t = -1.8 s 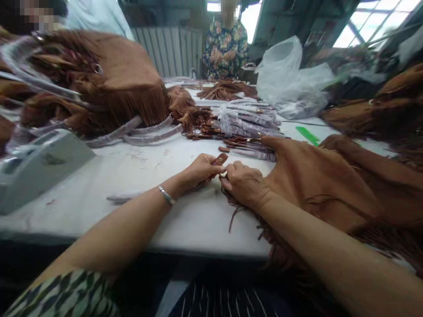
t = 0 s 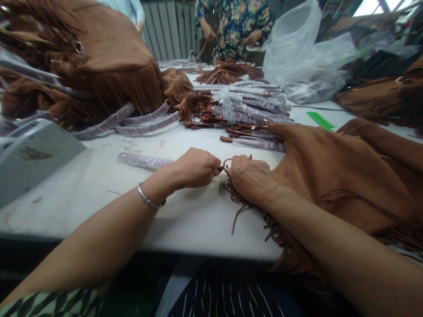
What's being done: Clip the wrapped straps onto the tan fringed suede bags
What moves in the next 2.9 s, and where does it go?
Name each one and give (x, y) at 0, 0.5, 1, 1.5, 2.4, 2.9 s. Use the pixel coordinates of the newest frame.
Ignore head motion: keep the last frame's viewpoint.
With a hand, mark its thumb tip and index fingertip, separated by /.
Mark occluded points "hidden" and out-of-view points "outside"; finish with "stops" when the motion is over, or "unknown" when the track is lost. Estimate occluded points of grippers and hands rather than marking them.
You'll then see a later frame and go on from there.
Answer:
plastic-wrapped brown strap: (157, 163) (157, 168) (156, 167) (150, 171) (157, 171) (152, 172)

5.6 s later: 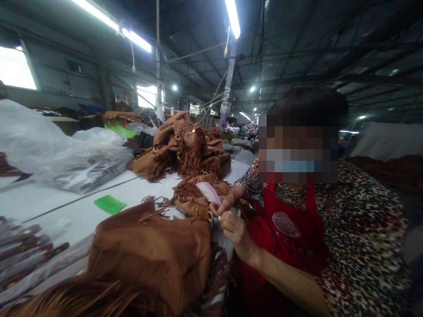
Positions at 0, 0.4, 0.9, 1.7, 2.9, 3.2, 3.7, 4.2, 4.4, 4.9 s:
tan fringed suede bag: (73, 303) hidden hidden hidden hidden hidden outside hidden hidden hidden

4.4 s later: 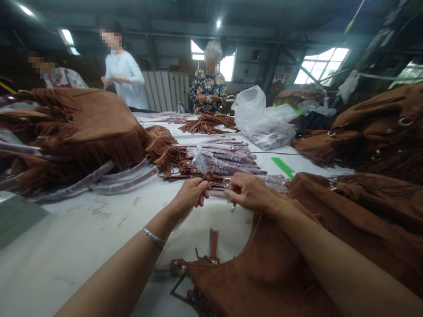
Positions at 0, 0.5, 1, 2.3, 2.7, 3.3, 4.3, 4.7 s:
tan fringed suede bag: (274, 273) (259, 274) (258, 276) (263, 274) (262, 274) (261, 278) (262, 268) (262, 267)
plastic-wrapped brown strap: (159, 271) (184, 228) (188, 231) (192, 219) (202, 229) (198, 228) (190, 206) (201, 223)
left hand: (210, 182)/(212, 188) (218, 187)/(218, 191) (229, 193)/(226, 197) (234, 181)/(228, 185) (232, 185)/(227, 192) (233, 190)/(226, 193) (230, 190)/(229, 191) (233, 183)/(228, 189)
right hand: (230, 190)/(234, 193) (228, 199)/(227, 189) (232, 195)/(234, 185) (234, 197)/(234, 191) (236, 199)/(237, 194) (237, 203)/(235, 198) (233, 195)/(233, 189) (233, 190)/(233, 185)

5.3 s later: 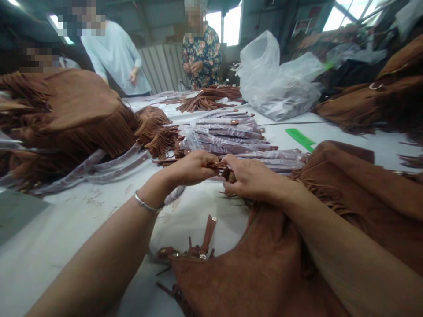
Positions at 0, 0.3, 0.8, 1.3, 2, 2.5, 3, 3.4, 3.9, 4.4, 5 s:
tan fringed suede bag: (264, 269) (261, 270) (258, 266) (258, 267) (258, 269) (254, 266) (253, 262) (256, 269) (257, 266) (259, 268) (260, 276)
plastic-wrapped brown strap: (169, 199) (170, 205) (178, 216) (177, 216) (176, 215) (174, 214) (176, 214) (174, 215) (168, 211) (163, 212) (145, 219)
left hand: (217, 173)/(213, 175) (216, 171)/(210, 174) (221, 170)/(218, 176) (219, 171)/(210, 174) (224, 175)/(210, 179) (219, 175)/(208, 178) (219, 176)/(210, 179) (220, 178)/(210, 182) (213, 168)/(211, 170) stops
right hand: (228, 181)/(225, 167) (222, 179)/(213, 163) (223, 176)/(216, 160) (219, 178)/(215, 161) (220, 179)/(216, 169) (217, 178)/(213, 167) (218, 180)/(214, 170) (219, 181)/(217, 175) (221, 181)/(221, 177) (224, 180)/(224, 176) (222, 185)/(220, 180)

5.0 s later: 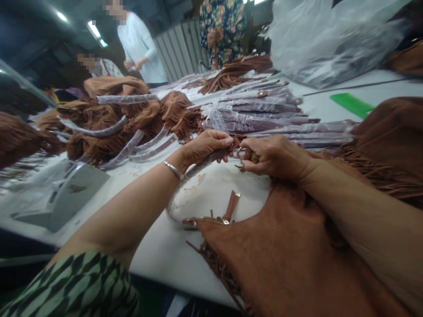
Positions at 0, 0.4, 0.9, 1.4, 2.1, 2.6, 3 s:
plastic-wrapped brown strap: (177, 187) (180, 188) (179, 182) (177, 182) (173, 184) (171, 184) (188, 202)
left hand: (236, 142)/(234, 149) (236, 143)/(237, 150) (236, 146)/(233, 154) (238, 152)/(233, 160) (238, 154)/(237, 158) (242, 151)/(238, 157) (253, 143)/(245, 155)
right hand: (246, 160)/(245, 156) (248, 160)/(242, 151) (247, 162)/(240, 155) (246, 163)/(239, 156) (248, 159)/(249, 163) (246, 150)/(250, 157) (255, 131)/(260, 147)

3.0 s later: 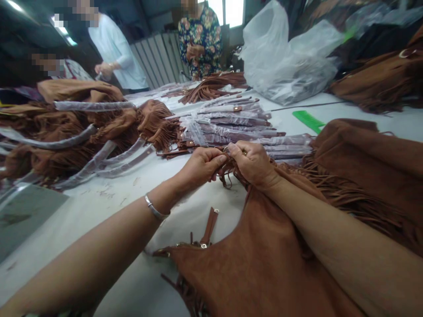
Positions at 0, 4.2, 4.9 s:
tan fringed suede bag: (268, 255) (57, 103) (57, 103)
plastic-wrapped brown strap: (161, 225) (66, 142) (66, 142)
tan fringed suede bag: (373, 167) (282, 246) (255, 240)
plastic-wrapped brown strap: hidden (227, 162) (231, 150)
left hand: (228, 156)/(221, 168) (196, 222)/(201, 220) (172, 184)/(177, 191)
right hand: (230, 145)/(235, 160) (261, 179)/(273, 183) (210, 149)/(212, 147)

